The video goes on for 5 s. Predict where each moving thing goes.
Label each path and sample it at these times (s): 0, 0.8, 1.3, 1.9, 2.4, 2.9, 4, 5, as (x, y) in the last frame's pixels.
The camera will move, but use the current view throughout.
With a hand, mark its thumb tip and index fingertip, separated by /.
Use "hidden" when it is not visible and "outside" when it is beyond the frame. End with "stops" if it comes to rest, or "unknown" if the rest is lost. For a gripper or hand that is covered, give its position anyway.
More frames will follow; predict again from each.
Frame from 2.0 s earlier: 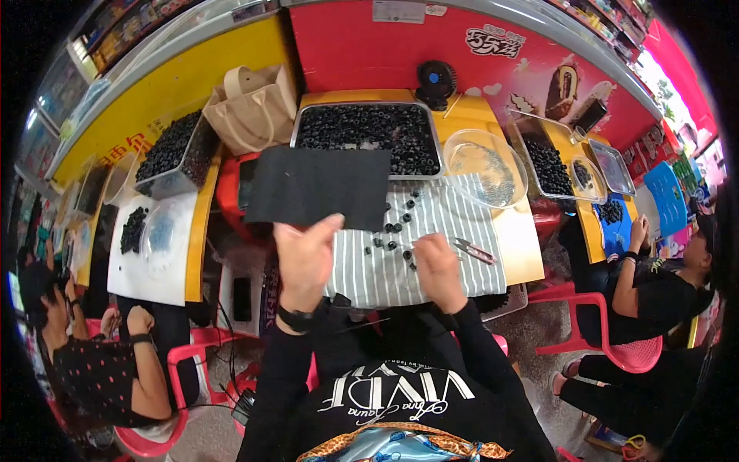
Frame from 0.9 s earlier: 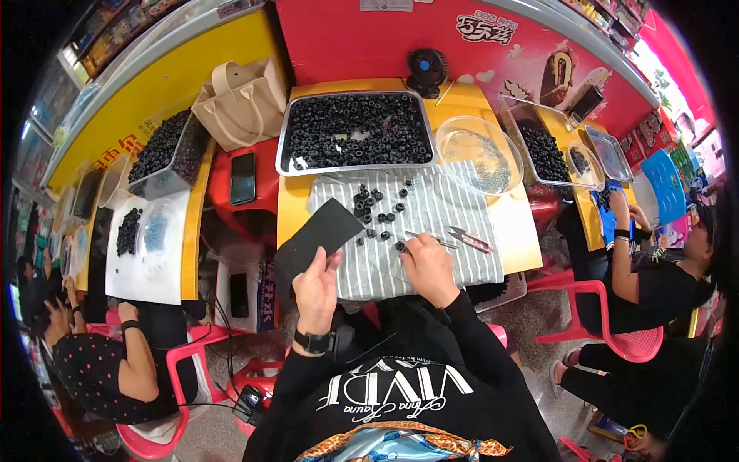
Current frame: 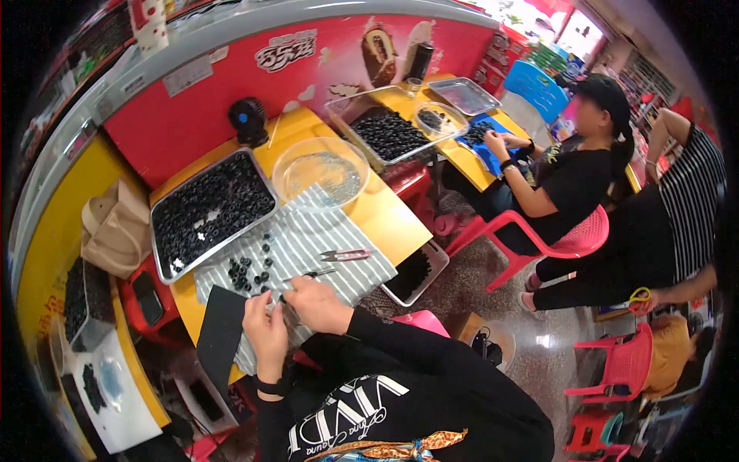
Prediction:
left hand: (272, 306)/(270, 297) (290, 302)/(290, 292) (285, 311)/(281, 302) (285, 322)/(283, 310) (281, 323)/(280, 309) (272, 318)/(271, 309) (267, 318)/(269, 302) (285, 318)/(283, 306)
right hand: (296, 307)/(292, 300) (306, 295)/(306, 293) (299, 305)/(299, 301) (306, 299)/(295, 294) (304, 298)/(304, 294) (278, 318)/(279, 312) (271, 317)/(275, 313) (293, 310)/(291, 307)

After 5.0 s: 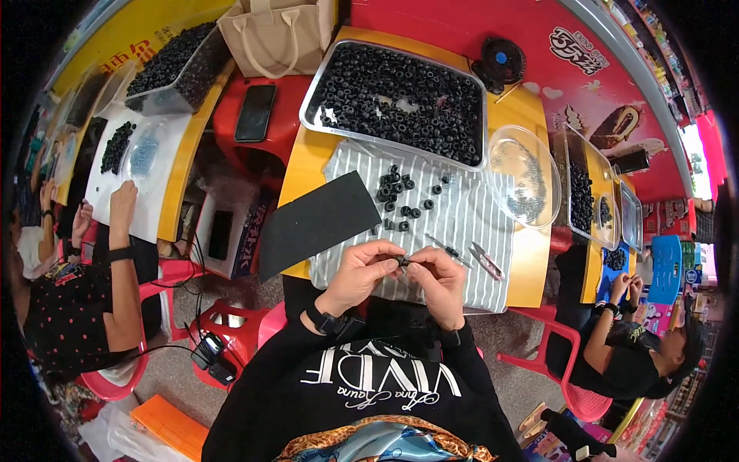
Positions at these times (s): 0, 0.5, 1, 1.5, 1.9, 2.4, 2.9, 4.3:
right hand: (411, 267)/(411, 262) (407, 270)/(409, 268) (403, 275)/(409, 271) (398, 279)/(406, 270) (398, 280)/(405, 268) (399, 280)/(406, 277) (397, 277)/(407, 275) (394, 274)/(414, 263)

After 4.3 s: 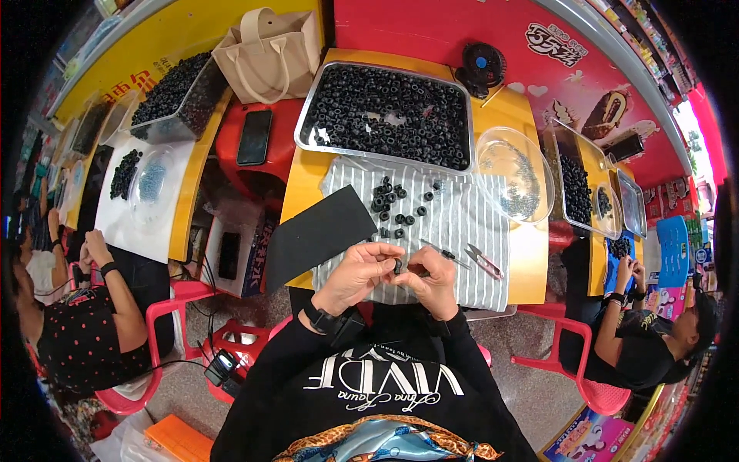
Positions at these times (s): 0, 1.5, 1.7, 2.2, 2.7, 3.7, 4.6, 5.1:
black rectangular sheet: (319, 233) (319, 233) (319, 233) (319, 233) (319, 233) (298, 252) (517, 112) (508, 123)
black plastic ring: (397, 267) hidden hidden hidden hidden hidden (326, 272) hidden
left hand: (392, 262)/(402, 252) (427, 298)/(433, 286) (425, 295)/(431, 283) (401, 281)/(402, 261) (260, 247)/(238, 233) (270, 271)/(278, 260) (337, 266)/(335, 254) (342, 267)/(342, 258)
right hand: (392, 280)/(413, 269) (392, 291)/(389, 281) (395, 288)/(397, 282) (406, 277)/(409, 268) (522, 214)/(529, 199) (345, 259)/(319, 212) (538, 102)/(537, 97) (526, 91)/(526, 87)

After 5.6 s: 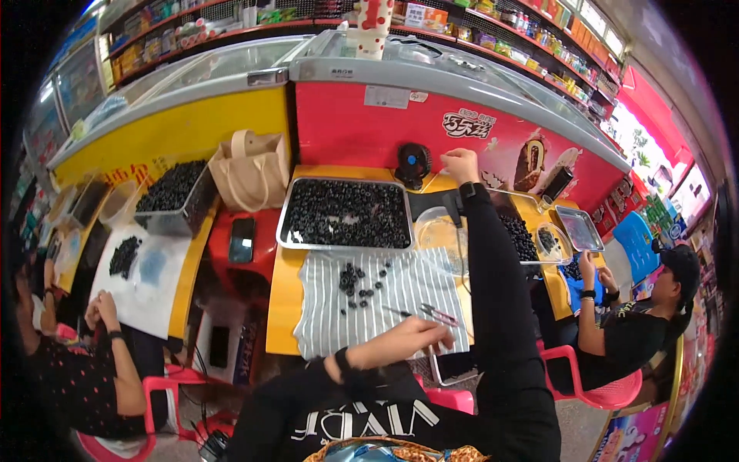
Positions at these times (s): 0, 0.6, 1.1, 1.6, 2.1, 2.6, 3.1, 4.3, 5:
black plastic ring: hidden hidden hidden hidden hidden (362, 314) hidden (359, 337) (360, 334)
small pile of black plastic rings: (354, 283) (354, 283) (344, 280) (353, 294) stops
left hand: (439, 333)/(446, 344) (453, 376)/(437, 378) (343, 319)/(344, 312) (341, 331)/(337, 315) (340, 335)/(343, 318) (346, 334)/(346, 322) (343, 331)/(343, 320) (355, 342)/(358, 328) (352, 338)/(359, 326)
right hand: (436, 156)/(440, 156) (405, 208)/(409, 204) (345, 299)/(338, 278) (377, 308)/(369, 283) (368, 324)/(356, 300) (381, 347)/(366, 325) (366, 327)/(362, 317) (384, 295)/(387, 292) (369, 340)/(369, 340)

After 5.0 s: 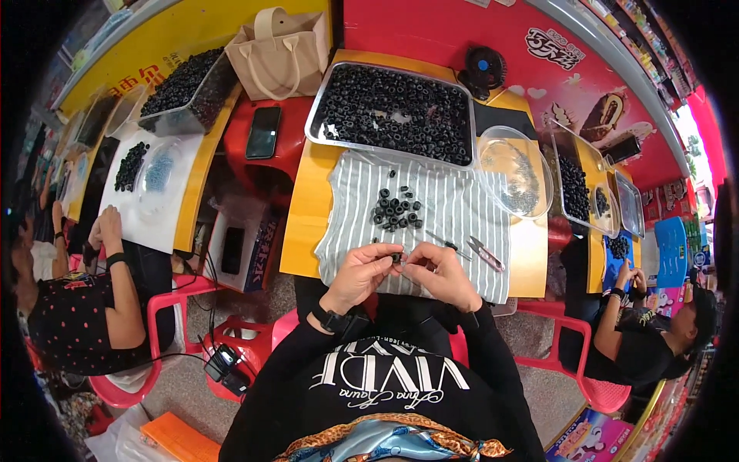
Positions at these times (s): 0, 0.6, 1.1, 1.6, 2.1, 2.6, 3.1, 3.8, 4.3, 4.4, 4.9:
black plastic ring: (397, 258) (393, 261) (386, 253) (379, 250) (402, 256) (409, 262) (410, 262) (411, 265) (409, 261) (408, 258) (406, 244)
left hand: (387, 261)/(398, 247) (386, 268)/(396, 253) (377, 257)/(384, 244) (371, 255)/(379, 241) (392, 259)/(401, 245) (400, 265)/(409, 251) (401, 264)/(410, 251) (406, 267)/(413, 257) (403, 262)/(416, 255) (403, 262)/(417, 256) (395, 239)/(406, 236)
right hand: (407, 268)/(407, 267) (403, 260)/(406, 257) (394, 235)/(399, 228) (398, 230)/(399, 227) (420, 259)/(417, 256) (421, 264)/(418, 261) (418, 268)/(418, 265) (415, 270)/(418, 264) (409, 264)/(419, 263) (409, 264)/(420, 265) (418, 247)/(419, 248)

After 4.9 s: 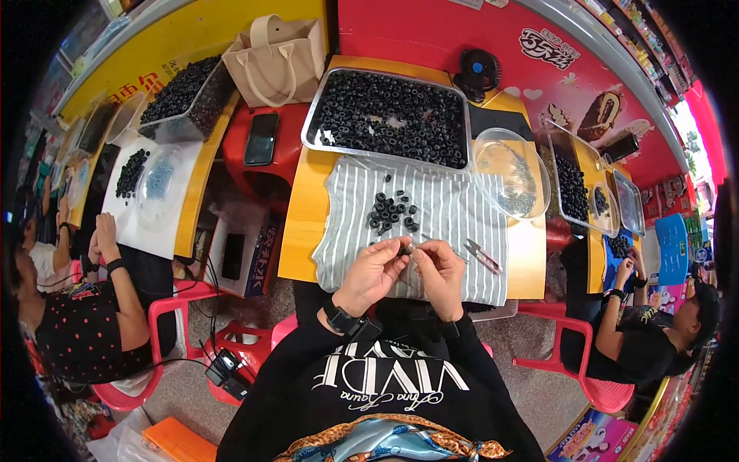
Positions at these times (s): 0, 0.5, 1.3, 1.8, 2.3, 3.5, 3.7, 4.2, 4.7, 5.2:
black plastic ring: (404, 248) (414, 228) stops
black plastic ring: hidden hidden hidden (436, 247) (405, 273) (390, 254) stops
left hand: (393, 243)/(405, 240) (403, 245)/(412, 229) (381, 237)/(391, 222) (387, 258)/(393, 254) (394, 273)/(406, 264) (457, 316)/(459, 306) (469, 353)/(474, 342) (476, 347)/(479, 339) (471, 333)/(469, 329) (466, 325)/(463, 322)
right hand: (416, 251)/(417, 252) (418, 257)/(420, 250) (414, 256)/(418, 250) (440, 252)/(445, 250) (406, 280)/(407, 268) (459, 203)/(459, 201) (474, 198)/(474, 197) stops

